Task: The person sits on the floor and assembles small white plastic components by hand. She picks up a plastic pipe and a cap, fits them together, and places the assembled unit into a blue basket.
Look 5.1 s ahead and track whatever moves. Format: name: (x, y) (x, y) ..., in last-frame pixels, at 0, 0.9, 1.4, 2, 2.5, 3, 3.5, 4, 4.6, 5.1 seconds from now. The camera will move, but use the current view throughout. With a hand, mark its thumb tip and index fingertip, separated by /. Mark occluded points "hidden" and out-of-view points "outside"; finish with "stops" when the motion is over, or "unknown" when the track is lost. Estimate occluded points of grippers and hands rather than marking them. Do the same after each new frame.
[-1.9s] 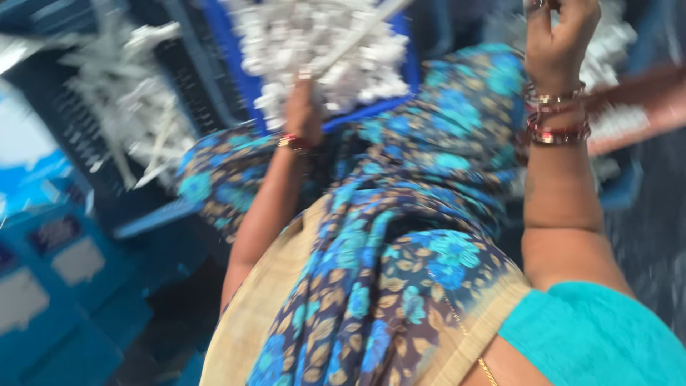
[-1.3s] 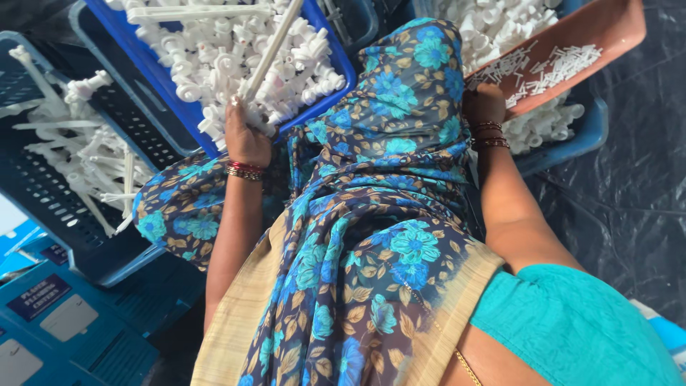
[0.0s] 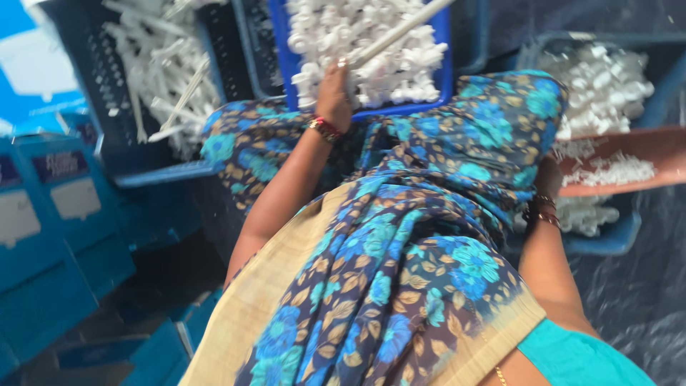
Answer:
long white plastic rod: (397, 33) (428, 17) (426, 18) (437, 24) (441, 27) (432, 27) (431, 16) (431, 22) (419, 39) (425, 45)
tiny white plastic pin: hidden hidden (399, 68) (386, 71) (382, 70) hidden hidden hidden hidden hidden
left hand: (346, 53)/(351, 47) (357, 46)/(366, 46) (356, 49)/(365, 47) (366, 48)/(375, 44) (373, 55)/(382, 51) (377, 66)/(380, 57) (376, 70)/(379, 55) (380, 80)/(383, 63) (364, 55)/(373, 50) (366, 54)/(375, 54)
right hand: (526, 147)/(532, 142) (616, 99)/(624, 87) (398, 66)/(393, 52) (399, 71)/(397, 64) (383, 74)/(389, 67) (387, 79)/(397, 74) (391, 80)/(394, 76) (387, 81)/(405, 74) (402, 53)/(408, 48) (382, 72)/(378, 53)

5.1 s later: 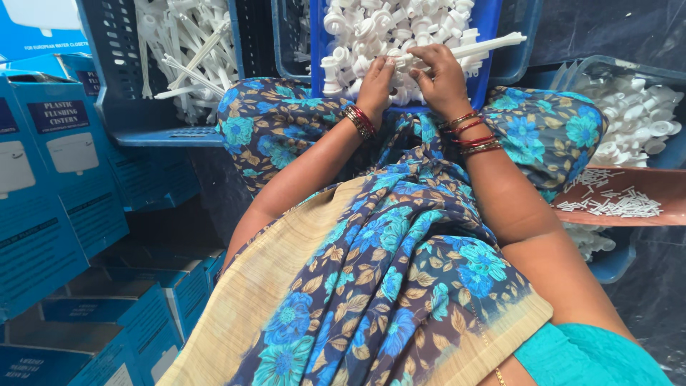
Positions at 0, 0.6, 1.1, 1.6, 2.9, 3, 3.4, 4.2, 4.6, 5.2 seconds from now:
long white plastic rod: (461, 51) (462, 52) (451, 40) (421, 36) (466, 24) (471, 24) (475, 29) (471, 38) (470, 36) (466, 28)
left hand: (398, 50)/(407, 51) (401, 58)/(409, 53) (388, 47)/(393, 40) (375, 44)/(384, 40) (392, 46)/(403, 42) (396, 45)/(408, 41) (404, 43)/(416, 37) (406, 52)/(412, 45) (408, 62)/(413, 50) (403, 60)/(406, 49)
right hand: (411, 71)/(410, 51) (410, 77)/(410, 56) (444, 53)/(450, 27) (571, 168)/(574, 167) (455, 59)/(456, 50) (424, 66)/(421, 58) (419, 69)/(416, 63) (419, 72)/(415, 68) (432, 79)/(419, 73) (421, 80)/(411, 73)

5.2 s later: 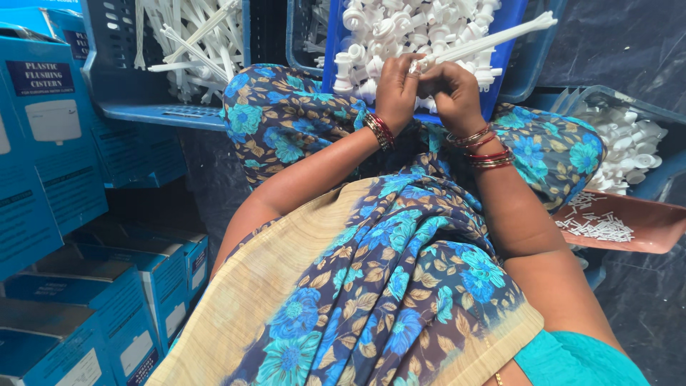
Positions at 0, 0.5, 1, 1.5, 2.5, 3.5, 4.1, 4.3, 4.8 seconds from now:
long white plastic rod: (485, 43) (475, 55) (482, 77) (480, 80) (483, 65) hidden hidden hidden hidden
white plastic valve fitting: hidden hidden hidden hidden hidden hidden (387, 33) (402, 13) (393, 10)
left hand: (417, 66)/(422, 55) (416, 70)/(421, 60) (421, 72)/(431, 61) (424, 70)/(425, 55) (421, 54)/(417, 40) (377, 4)/(381, 6) (399, 11)/(402, 16) (411, 9)/outside (415, 1)/outside
right hand: (432, 88)/(424, 81) (427, 87)/(423, 77) (426, 93)/(433, 54) (423, 91)/(430, 54) (424, 73)/(435, 48) (412, 96)/(411, 63) outside/(459, 5) outside outside

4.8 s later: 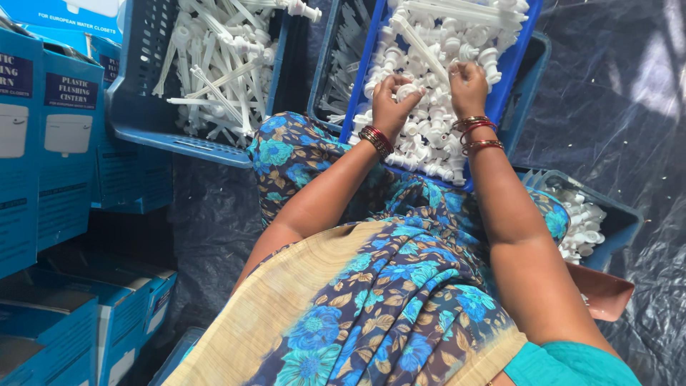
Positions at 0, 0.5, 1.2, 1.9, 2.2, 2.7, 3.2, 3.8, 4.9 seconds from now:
long white plastic rod: (426, 53) (437, 60) (432, 98) (430, 107) (437, 97) (444, 101) stops
white plastic valve fitting: (405, 92) (411, 119) (417, 154) (414, 155) (407, 151) (405, 146) hidden hidden hidden
left hand: (424, 89)/(410, 80) (429, 91)/(429, 87) (441, 142)/(447, 132) (438, 135)/(437, 137) (425, 117)/(431, 122) (422, 109)/(422, 112) (431, 126)/(427, 118) (436, 128)/(424, 104) (438, 134)/(428, 98)
right hand: (443, 59)/(448, 60) (448, 93)/(446, 100) (444, 137)/(428, 129) (440, 135)/(423, 144) (427, 129)/(425, 124) (444, 122)/(451, 110) (443, 127)/(440, 122) (464, 125)/(457, 122) (447, 138)/(444, 129)

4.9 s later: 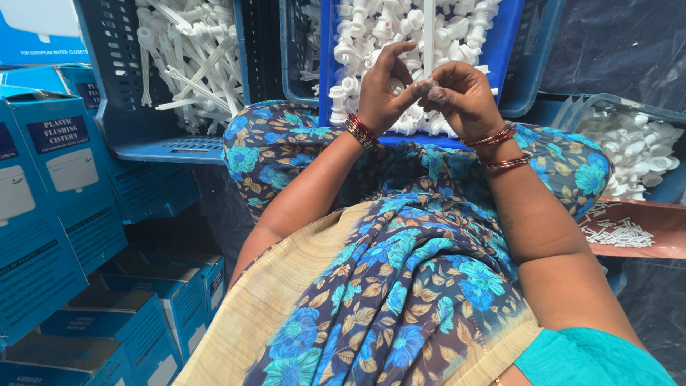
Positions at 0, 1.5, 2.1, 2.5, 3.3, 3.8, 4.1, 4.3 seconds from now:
left hand: (428, 87)/(410, 44) (431, 89)/(424, 77) (432, 98)/(436, 77) (429, 101)/(437, 85) (429, 107)/(432, 86) (430, 108)/(444, 92) (436, 111)/(457, 90) (437, 104)/(451, 78)
right hand: (438, 91)/(435, 80) (441, 70)/(432, 66) (442, 83)/(431, 65) (438, 82)/(433, 62) (435, 95)/(433, 66) (455, 74)/(443, 67) (461, 68)/(454, 59) (459, 70)/(450, 61)

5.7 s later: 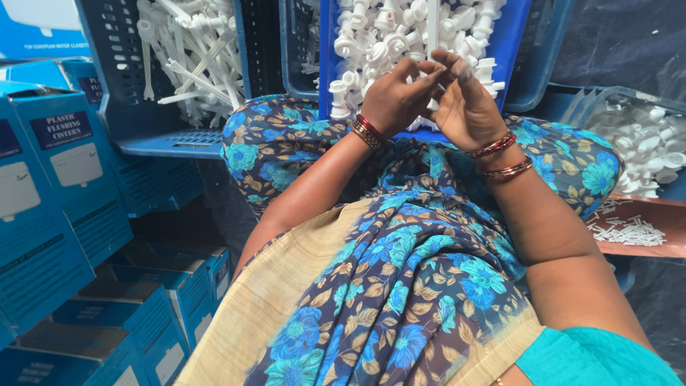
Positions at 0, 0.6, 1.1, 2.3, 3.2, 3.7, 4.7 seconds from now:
white plastic valve fitting: hidden (411, 111) (415, 113) (413, 131) (414, 131) (412, 136) (399, 149)
left hand: (431, 90)/(449, 70) (429, 77)/(439, 61) (428, 84)/(441, 79) (446, 101)/(447, 102) (438, 98)/(451, 92) (425, 120)/(466, 74) (387, 104)/(433, 140)
right hand: (467, 71)/(438, 55) (450, 65)/(439, 59) (435, 81)/(425, 71) (440, 100)/(405, 96) (451, 94)/(416, 61) (470, 108)/(414, 64) (464, 126)/(420, 68)

